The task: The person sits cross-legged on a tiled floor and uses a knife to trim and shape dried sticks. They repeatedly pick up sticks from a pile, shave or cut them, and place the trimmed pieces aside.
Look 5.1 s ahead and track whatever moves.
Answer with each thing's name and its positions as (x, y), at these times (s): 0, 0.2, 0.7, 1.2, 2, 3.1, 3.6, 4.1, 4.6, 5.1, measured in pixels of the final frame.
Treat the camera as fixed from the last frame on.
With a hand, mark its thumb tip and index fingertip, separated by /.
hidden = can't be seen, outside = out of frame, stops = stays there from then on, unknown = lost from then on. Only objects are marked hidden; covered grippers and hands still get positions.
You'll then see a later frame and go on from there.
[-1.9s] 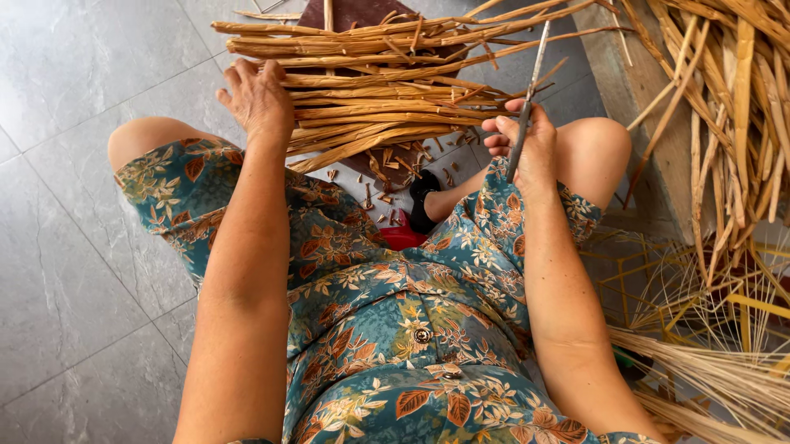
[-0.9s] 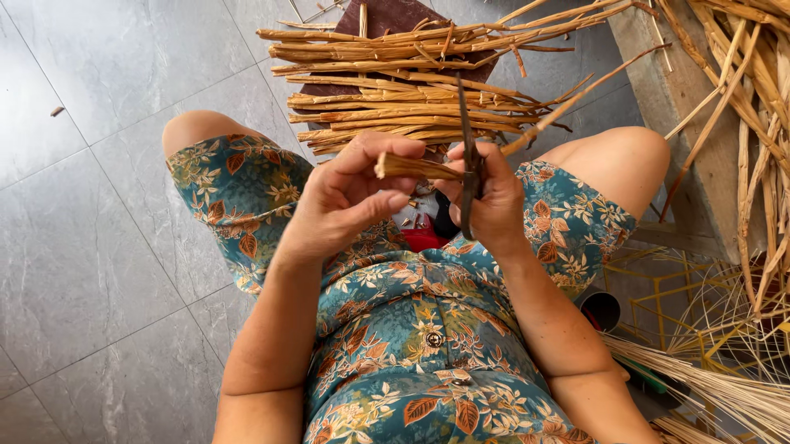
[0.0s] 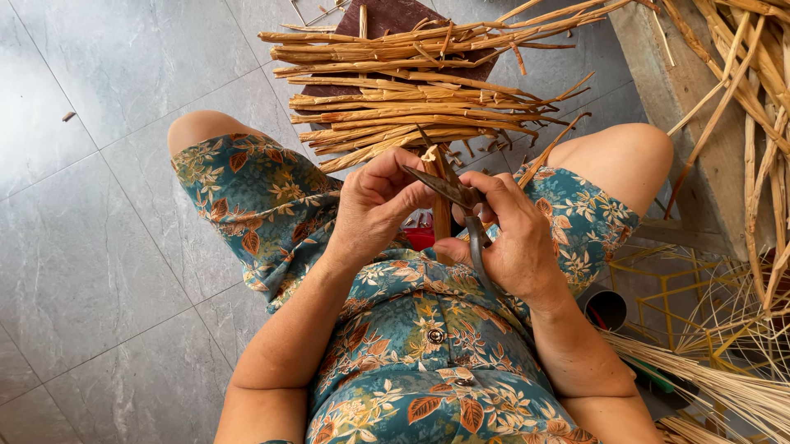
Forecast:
metal scissors: (462, 200) (461, 198) (462, 202) (515, 195) (445, 195) (501, 171) (632, 176) (752, 181) (537, 144) (484, 155)
dried stalk: (443, 228) (444, 235) (440, 236) (243, 168) (222, 185) (348, 222) hidden hidden hidden hidden
dried stalk: hidden hidden hidden hidden hidden hidden hidden hidden (383, 145) (403, 160)
left hand: (425, 185)/(426, 174) (429, 182)/(425, 183) (429, 182)/(424, 178) (52, 162)/(74, 151) (276, 144)/(266, 113) (421, 211)/(417, 201) (310, 130)/(290, 91) (358, 172)/(344, 152) (336, 151)/(332, 139) (362, 171)/(363, 151)
right hand: (430, 250)/(463, 177) (435, 248)/(464, 188) (439, 239)/(456, 200) (508, 211)/(492, 202) (436, 192)/(431, 197) (470, 196)/(470, 169) unknown

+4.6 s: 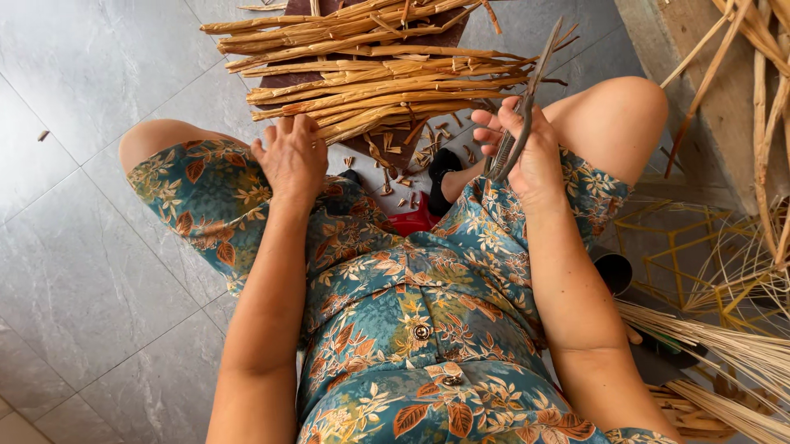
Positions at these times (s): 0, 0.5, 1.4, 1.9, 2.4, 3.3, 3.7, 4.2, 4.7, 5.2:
metal scissors: (526, 104) (468, 124) (486, 182) (459, 184) (454, 185) (431, 179) (359, 297) (493, 165) (501, 130) (427, 222)
dried stalk: (364, 123) (375, 145) (400, 194) (427, 171) (426, 216) (308, 200) (342, 268) (336, 246) (332, 255) (384, 265)
left hand: (316, 137)/(310, 124) (334, 162)/(330, 141) (400, 151)/(413, 133) (427, 168)/(405, 146) (419, 169)/(415, 165) (94, 179)/(141, 141) (431, 174)/(436, 152) (338, 141)/(356, 111) (358, 163)/(383, 142) (418, 167)/(424, 145)
right hand: (510, 106)/(509, 103) (448, 148)/(464, 114) (450, 217)/(469, 158) (431, 230)/(455, 164) (428, 235)/(452, 167) (428, 203)/(443, 172) (376, 285)/(358, 265) (475, 207)/(475, 154) (487, 167)/(480, 140) (397, 246)/(404, 188)

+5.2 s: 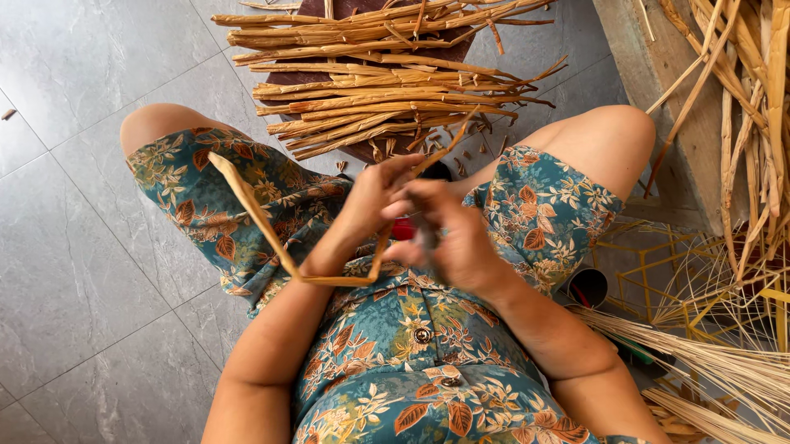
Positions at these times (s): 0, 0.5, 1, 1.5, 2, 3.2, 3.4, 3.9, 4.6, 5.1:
metal scissors: (423, 228) (305, 239) (379, 189) (437, 150) (485, 118) (452, 171) (479, 171) (442, 189) (445, 189) (456, 194)
dried stalk: (370, 271) (317, 229) outside hidden hidden hidden hidden hidden hidden hidden
dried stalk: hidden hidden hidden hidden hidden (418, 162) (424, 176) (431, 206) (420, 214) (424, 221)
left hand: (410, 176)/(417, 155) (416, 177)/(422, 163) (385, 157)/(390, 145) (329, 129)/(325, 128) (345, 151)/(349, 131) (396, 149)/(404, 123) (403, 157)/(417, 140) (414, 166)/(420, 167) (413, 166)/(416, 173) (421, 178)/(423, 183)
right hand: (392, 250)/(402, 194) (340, 250)/(327, 221) outside (747, 47)/outside (475, 140)/(484, 125) (432, 188)/(447, 156) (448, 208)/(473, 158) (424, 238)/(451, 169) (427, 235)/(445, 176) (429, 231)/(442, 183)

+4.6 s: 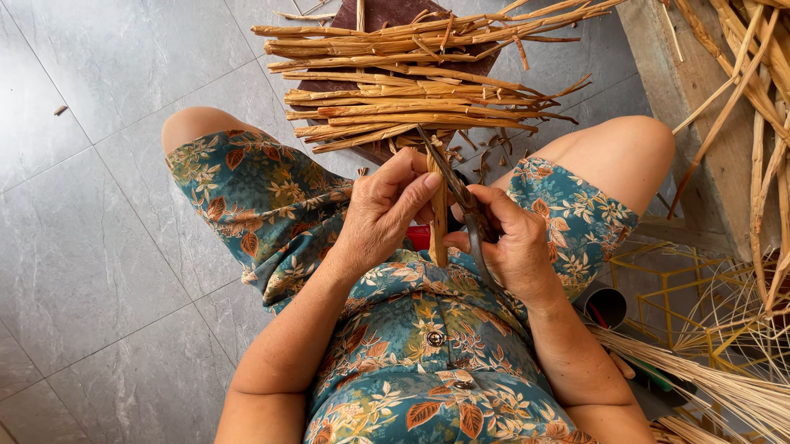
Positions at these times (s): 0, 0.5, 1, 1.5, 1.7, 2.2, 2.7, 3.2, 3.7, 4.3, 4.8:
metal scissors: (464, 200) (475, 205) (431, 199) (329, 269) (426, 214) (518, 169) (525, 172) (364, 212) (451, 168) (533, 125) (525, 124)
dried stalk: (438, 222) (442, 230) (374, 190) (312, 286) (353, 209) (366, 168) (339, 221) (355, 222) hidden hidden hidden
left hand: (434, 175)/(436, 183) (441, 187)/(443, 193) (281, 138)/(310, 133) (459, 196)/(463, 182) (394, 155)/(407, 135) (356, 168)/(376, 148) (399, 176)/(415, 166) (440, 207)/(449, 196) (359, 149)/(368, 135) (347, 114)/(341, 105) (336, 89)/(333, 89)
right hand: (444, 244)/(465, 186) (447, 240)/(462, 193) (428, 226)/(441, 192) (354, 273)/(341, 239) (408, 244)/(420, 201) (504, 198)/(499, 163) (486, 193)/(504, 162) (405, 220)/(395, 195) outside (510, 139)/(521, 121) (501, 137)/(515, 120)

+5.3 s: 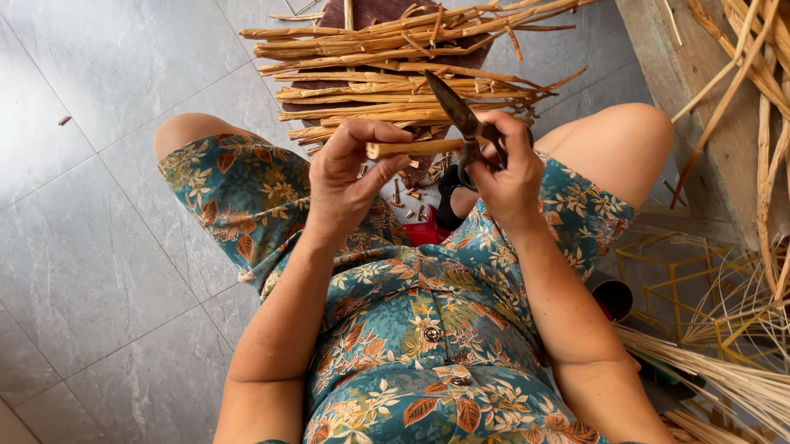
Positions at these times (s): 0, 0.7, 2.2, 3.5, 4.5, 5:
metal scissors: (472, 131) (460, 195) (468, 184) (508, 174) (667, 140) (531, 146)
dried stalk: (426, 147) (436, 201) (422, 222) (322, 230) (432, 184) (540, 146)
left hand: (405, 162)/(395, 138) (416, 162)/(410, 146) (419, 170)/(414, 164) (411, 155)/(423, 143) (417, 201)/(418, 180) (430, 202)/(432, 179)
right hand: (471, 151)/(488, 115) (440, 252)/(468, 178) (433, 238)/(449, 190) (472, 204)/(488, 161) (601, 141)/(629, 128) (494, 169)/(502, 144)

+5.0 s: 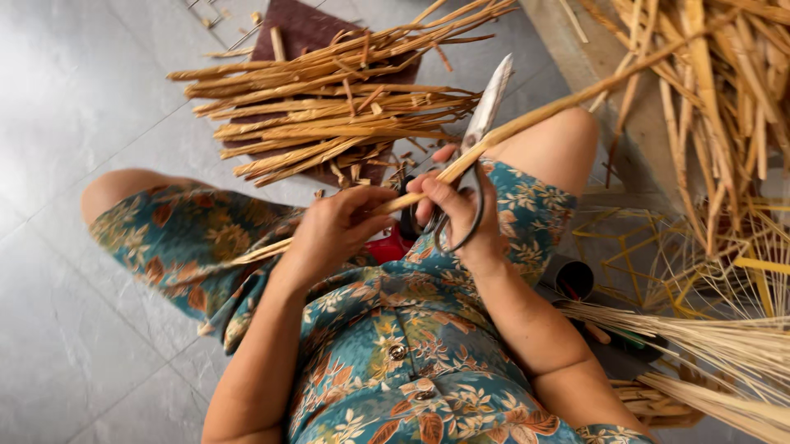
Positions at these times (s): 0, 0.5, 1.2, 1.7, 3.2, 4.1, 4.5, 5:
metal scissors: (473, 150) (478, 133) (483, 115) (466, 114) (415, 192) (395, 190) (374, 244) (438, 226)
dried stalk: (475, 150) (539, 135) (647, 108) stops
dried stalk: hidden hidden hidden (339, 142) (395, 215) (239, 181) (335, 240) (303, 254)
left hand: (387, 216)/(386, 194) (292, 163)/(289, 145) (309, 135)/(312, 117) (343, 138)/(341, 128) (386, 179)/(384, 177) (105, 167)/(89, 164) (259, 158)/(257, 134) (368, 169)/(383, 160)

